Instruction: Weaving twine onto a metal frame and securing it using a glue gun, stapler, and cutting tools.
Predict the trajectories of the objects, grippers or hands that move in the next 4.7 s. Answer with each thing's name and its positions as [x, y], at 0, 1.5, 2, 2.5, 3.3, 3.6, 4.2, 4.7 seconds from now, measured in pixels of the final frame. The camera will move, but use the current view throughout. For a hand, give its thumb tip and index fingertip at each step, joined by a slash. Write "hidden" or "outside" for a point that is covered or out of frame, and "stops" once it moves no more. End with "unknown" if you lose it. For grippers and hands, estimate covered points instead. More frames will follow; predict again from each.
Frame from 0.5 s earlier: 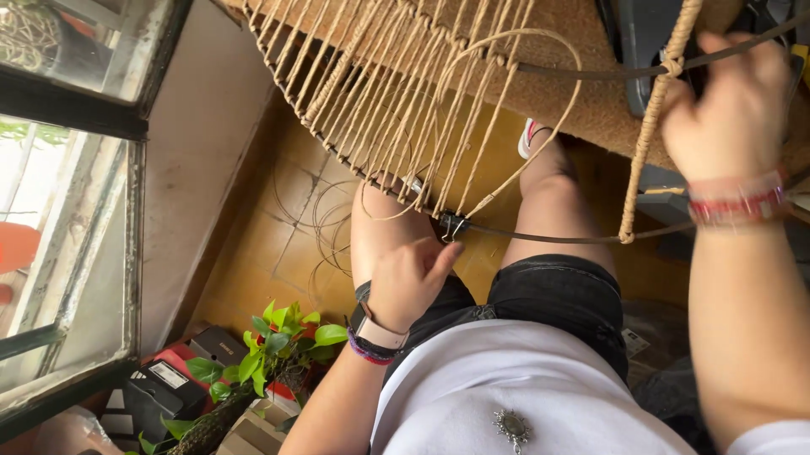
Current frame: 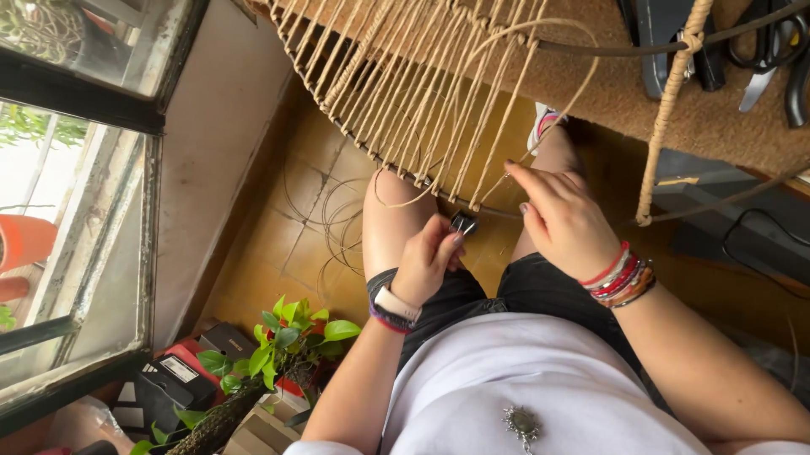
black binder clip: [462, 224] [567, 17] stops
yellow and black pliers: [799, 78] [809, 44] [724, 181] [599, 225] [564, 251] [561, 249] [572, 250] [650, 228]
loose strand of tan twine: [561, 116] [545, 125] [543, 118] [552, 107] [564, 132] [566, 129] [556, 122] [554, 131]
left hand: [461, 235]/[459, 238] [567, 189]/[615, 141] [489, 221]/[477, 201] [497, 233]/[510, 231] [496, 200]/[501, 192] [499, 200]/[503, 191] [495, 192]/[496, 188] [501, 190]/[501, 184]
right hand: [524, 203]/[505, 165] [770, 88]/outside [705, 241]/[694, 194] [622, 263]/[612, 217] [587, 288]/[581, 241] [580, 288]/[578, 240] [593, 285]/[591, 247] [670, 269]/[635, 238]

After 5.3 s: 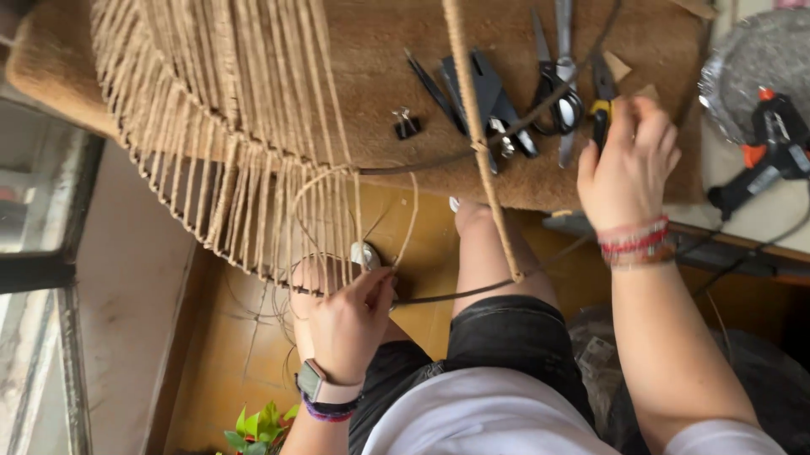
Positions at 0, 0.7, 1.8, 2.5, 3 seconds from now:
yellow and black pliers: [604, 109] [610, 127] [610, 127] hidden hidden
black tweezers: [434, 91] [416, 77] [440, 297] [422, 289] [420, 289]
loose strand of tan twine: [414, 217] [422, 206] [425, 190] [433, 197] [439, 198]
left hand: [387, 281]/[388, 276] [383, 278]/[388, 271] [395, 285]/[390, 256] [394, 269]/[396, 254] [395, 269]/[398, 255]
right hand: [589, 148]/[614, 106] [440, 108]/[424, 95] [463, 294]/[452, 278] [445, 290]/[425, 272] [444, 291]/[426, 274]

